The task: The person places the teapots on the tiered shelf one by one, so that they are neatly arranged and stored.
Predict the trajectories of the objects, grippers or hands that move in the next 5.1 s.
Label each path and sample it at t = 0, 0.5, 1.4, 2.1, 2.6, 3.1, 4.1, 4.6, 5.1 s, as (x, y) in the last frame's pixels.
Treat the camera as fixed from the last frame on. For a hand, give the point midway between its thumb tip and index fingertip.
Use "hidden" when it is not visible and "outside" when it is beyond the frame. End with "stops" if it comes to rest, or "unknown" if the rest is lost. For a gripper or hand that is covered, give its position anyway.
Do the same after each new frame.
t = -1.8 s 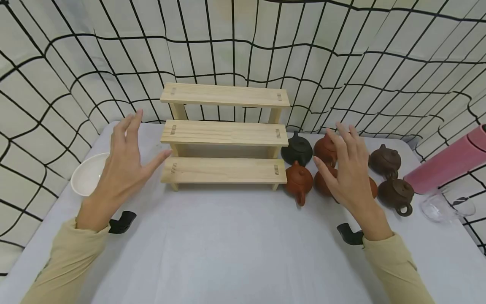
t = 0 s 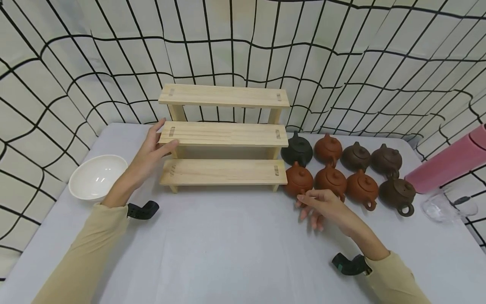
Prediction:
large red clay teapot: (298, 181) (299, 181) (306, 183) (266, 140) (198, 109) (189, 82) stops
right hand: (287, 203) (286, 204) (303, 206) (267, 171) (198, 136) (181, 104) (169, 99) (167, 100) (193, 111)

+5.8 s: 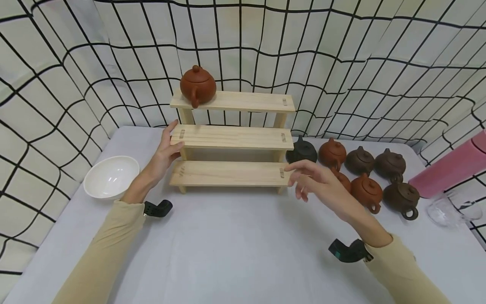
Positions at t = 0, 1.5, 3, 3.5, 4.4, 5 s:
red clay teapot: (338, 183) (338, 183) (328, 181) (329, 180) (331, 151) (265, 96)
right hand: (279, 173) (330, 203) (320, 197) (320, 197) (332, 172) (270, 117)

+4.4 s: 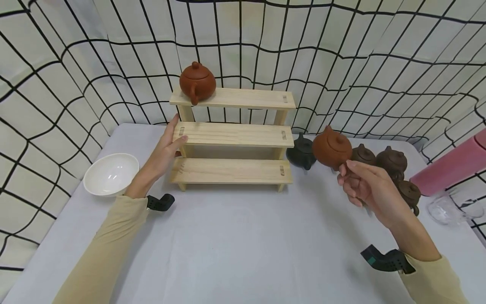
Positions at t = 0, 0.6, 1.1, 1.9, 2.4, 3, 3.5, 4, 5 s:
red clay teapot: (332, 149) (266, 94) (243, 83) (237, 87) stops
right hand: (332, 170) (270, 115) (240, 97) (226, 97) (219, 96) (239, 98) (277, 130) (331, 162) (367, 203)

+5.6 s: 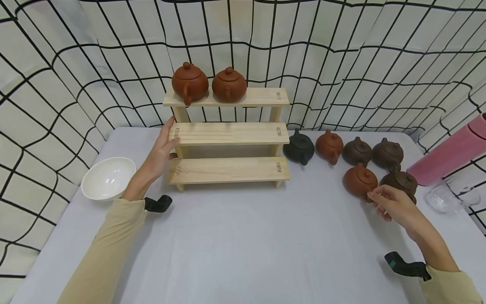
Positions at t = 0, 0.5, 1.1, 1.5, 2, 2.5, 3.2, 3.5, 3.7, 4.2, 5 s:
red clay teapot: (360, 182) (357, 180) (357, 180) (353, 179) (357, 155) (304, 106) (270, 84) (268, 86) stops
right hand: (358, 195) (354, 194) (349, 195) (349, 196) (355, 178) (304, 131) (264, 98) (262, 98) (260, 98) (256, 97) (266, 98)

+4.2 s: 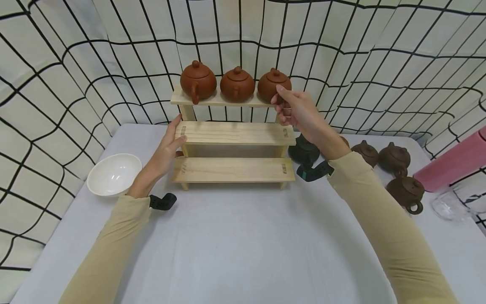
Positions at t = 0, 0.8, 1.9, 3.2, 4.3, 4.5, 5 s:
dark brown clay teapot: (406, 191) (406, 191) (406, 191) (408, 190) (406, 190) (405, 191) (387, 171)
right hand: (265, 97) (275, 98) (392, 181) (388, 209) (392, 205) (393, 204) (375, 193)

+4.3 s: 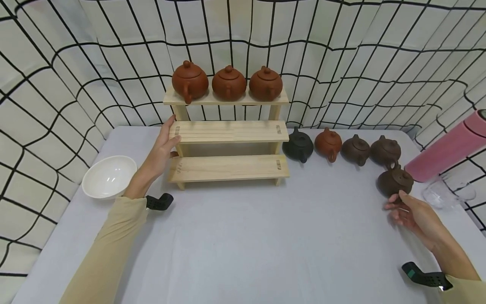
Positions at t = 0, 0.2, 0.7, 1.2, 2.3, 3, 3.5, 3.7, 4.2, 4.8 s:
dark brown clay teapot: (395, 182) (394, 182) (376, 163) (259, 137) (197, 125) (192, 125) stops
right hand: (383, 197) (384, 196) (366, 186) (264, 161) (193, 142) (177, 145) (197, 142) (217, 146) (288, 153) (295, 159)

